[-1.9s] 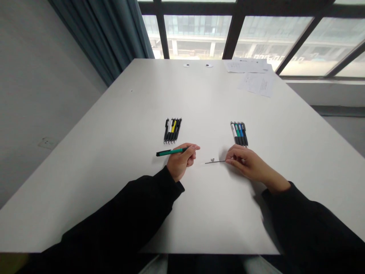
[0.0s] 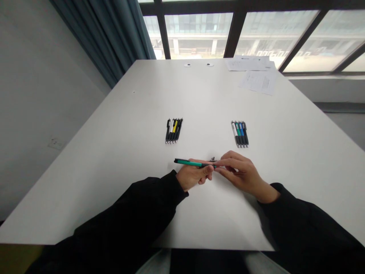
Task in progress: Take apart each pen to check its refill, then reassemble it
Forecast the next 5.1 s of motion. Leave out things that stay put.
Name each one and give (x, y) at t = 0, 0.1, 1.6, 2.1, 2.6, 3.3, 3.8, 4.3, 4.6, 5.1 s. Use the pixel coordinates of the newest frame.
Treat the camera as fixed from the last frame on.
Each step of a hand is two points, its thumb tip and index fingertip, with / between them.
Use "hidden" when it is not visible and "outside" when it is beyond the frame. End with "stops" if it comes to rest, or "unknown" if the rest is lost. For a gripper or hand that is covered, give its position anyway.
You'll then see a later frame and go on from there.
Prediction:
green pen with black grip: (194, 164) (197, 163) (212, 162) (212, 162) (215, 167) (193, 162) (200, 176) (201, 179) stops
thin pen refill: hidden hidden hidden hidden (214, 161) (211, 163) (226, 156) (232, 158) (232, 158) (222, 167)
left hand: (216, 168)/(218, 169) (213, 167)/(216, 163) (198, 164)/(200, 160) (198, 164)/(200, 160) (204, 173)/(205, 167) (194, 157)/(199, 154) (205, 167)/(207, 179) (210, 170)/(208, 182) (211, 173)/(208, 185) (213, 173)/(210, 184)
right hand: (218, 171)/(214, 167) (220, 169)/(216, 167) (230, 165)/(228, 163) (229, 166)/(228, 163) (231, 163)/(234, 164) (224, 166)/(222, 166) (236, 164)/(242, 163) (248, 151)/(244, 152) (244, 148)/(242, 152) (225, 166)/(224, 166)

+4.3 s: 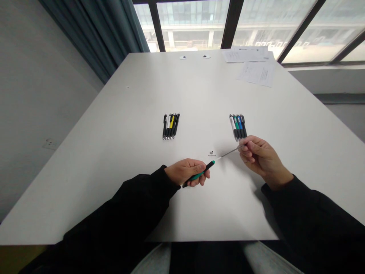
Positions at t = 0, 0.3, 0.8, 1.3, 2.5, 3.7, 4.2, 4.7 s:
thin pen refill: (230, 151) (231, 151) (220, 161) (219, 161) (219, 159) (212, 150) hidden hidden
small pen spring: (212, 155) (212, 155) (212, 155) (212, 155) (212, 155) (212, 155) (219, 155) (221, 157)
left hand: (208, 165)/(207, 177) (209, 168)/(207, 180) (211, 167)/(209, 179) (212, 166)/(210, 178) (212, 166)/(213, 171) (207, 159)/(209, 163) (209, 163)/(209, 168) (210, 166)/(211, 171)
right hand: (247, 144)/(243, 145) (242, 141)/(241, 145) (223, 160)/(223, 160) (219, 161)/(221, 163) (219, 160)/(223, 164) (215, 158)/(215, 155) (222, 154)/(223, 157) (223, 156)/(224, 157)

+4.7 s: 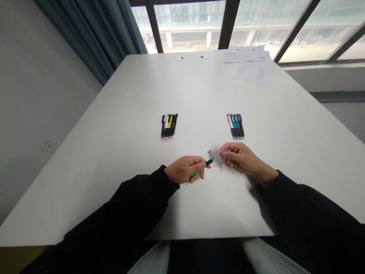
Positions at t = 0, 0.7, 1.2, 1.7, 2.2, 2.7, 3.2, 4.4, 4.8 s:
green pen with black grip: (197, 171) (199, 172) (199, 172) (199, 172) (199, 171) (199, 172) (201, 171) (199, 172) (204, 154)
silver pen tip cone: (209, 151) (209, 151) (209, 151) (212, 153) (220, 157) (217, 161) (216, 161) hidden hidden
left hand: (208, 164)/(210, 169) (209, 166)/(210, 171) (210, 166)/(207, 175) (210, 164)/(212, 170) (209, 165)/(211, 170) (210, 166)/(211, 173) (211, 165)/(212, 172) (211, 165)/(211, 172) (199, 147)/(198, 149)
right hand: (221, 154)/(222, 155) (221, 158)/(218, 157) (216, 165)/(214, 160) (216, 157)/(210, 156) (221, 159)/(218, 156) (215, 163)/(216, 166) (216, 157)/(220, 166) (212, 158)/(222, 168) (214, 165)/(206, 155)

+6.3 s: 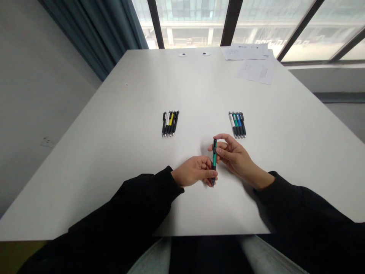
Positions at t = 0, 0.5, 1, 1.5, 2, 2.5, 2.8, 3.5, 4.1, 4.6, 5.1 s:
green pen with black grip: (214, 161) (205, 141) (218, 126) (231, 124) stops
black click pen: (176, 123) (176, 123) (176, 123) (176, 123) (176, 123) (176, 123) (176, 123) (178, 123) (207, 145) stops
left hand: (221, 173)/(212, 171) (214, 151)/(204, 153) (216, 142)/(209, 146) (214, 146)/(208, 153) (214, 148)/(209, 154) (177, 136)/(174, 130) (177, 134)/(176, 130) (177, 135)/(175, 134) (189, 150)/(190, 148) (188, 147)/(186, 143) (189, 144)/(186, 145)
right hand: (216, 149)/(216, 138) (206, 167)/(211, 171) (225, 141)/(226, 148) (232, 139)/(235, 146) (232, 138)/(235, 144) (226, 143)/(233, 151) (222, 148)/(232, 155) (221, 150)/(232, 156) (226, 144)/(225, 142) (225, 146)/(225, 144) (225, 144)/(225, 146)

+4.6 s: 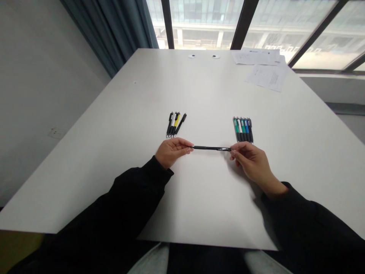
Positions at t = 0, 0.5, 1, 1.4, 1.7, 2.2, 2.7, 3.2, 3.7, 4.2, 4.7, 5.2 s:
black click pen: (212, 148) (211, 147) (212, 149) (213, 149) (212, 150) (212, 150) (212, 151) (214, 150) (220, 163) (194, 163) (193, 176) (189, 165)
silver pen tip cone: (192, 147) (192, 146) (193, 148) (193, 148) (192, 149) (192, 149) (192, 150) (199, 155) (206, 162) (215, 169) (216, 168) (213, 163)
left hand: (193, 150)/(191, 146) (194, 147)/(190, 147) (194, 147)/(191, 150) (193, 147)/(191, 152) (194, 146)/(191, 154) (193, 145)/(190, 156) (193, 145)/(189, 157) (196, 153)/(193, 155) (216, 188)/(215, 177) (216, 175)/(209, 168) (215, 173)/(207, 177) (211, 161)/(202, 173)
right hand: (231, 152)/(231, 150) (231, 150)/(231, 152) (232, 149)/(232, 155) (233, 148)/(234, 158) (233, 148)/(234, 159) (232, 148)/(235, 162) (233, 148)/(235, 163) (234, 147)/(233, 156) (229, 143)/(227, 147) (214, 162)/(220, 176) (214, 163)/(221, 178) (215, 161)/(215, 174)

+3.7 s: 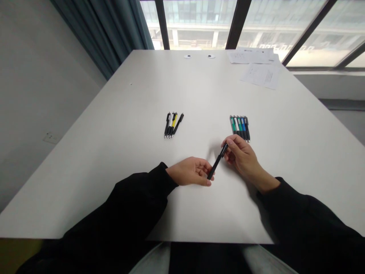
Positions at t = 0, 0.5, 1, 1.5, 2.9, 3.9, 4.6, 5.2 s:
black click pen: (217, 161) (192, 161) (191, 175) (187, 165) (189, 155) (185, 148) stops
silver pen tip cone: (204, 160) (213, 167) (214, 167) (211, 161) (212, 161) (218, 158) (217, 155) (213, 148)
left hand: (214, 186)/(213, 176) (214, 173)/(207, 166) (213, 172)/(206, 175) (209, 160)/(200, 172) (212, 160)/(207, 162) (205, 149)/(198, 153) stops
right hand: (226, 141)/(225, 146) (212, 160)/(218, 175) (212, 161)/(219, 176) (213, 160)/(214, 172) (212, 164)/(214, 164) (217, 161)/(219, 160) (221, 161)/(216, 160) (217, 160)/(214, 153)

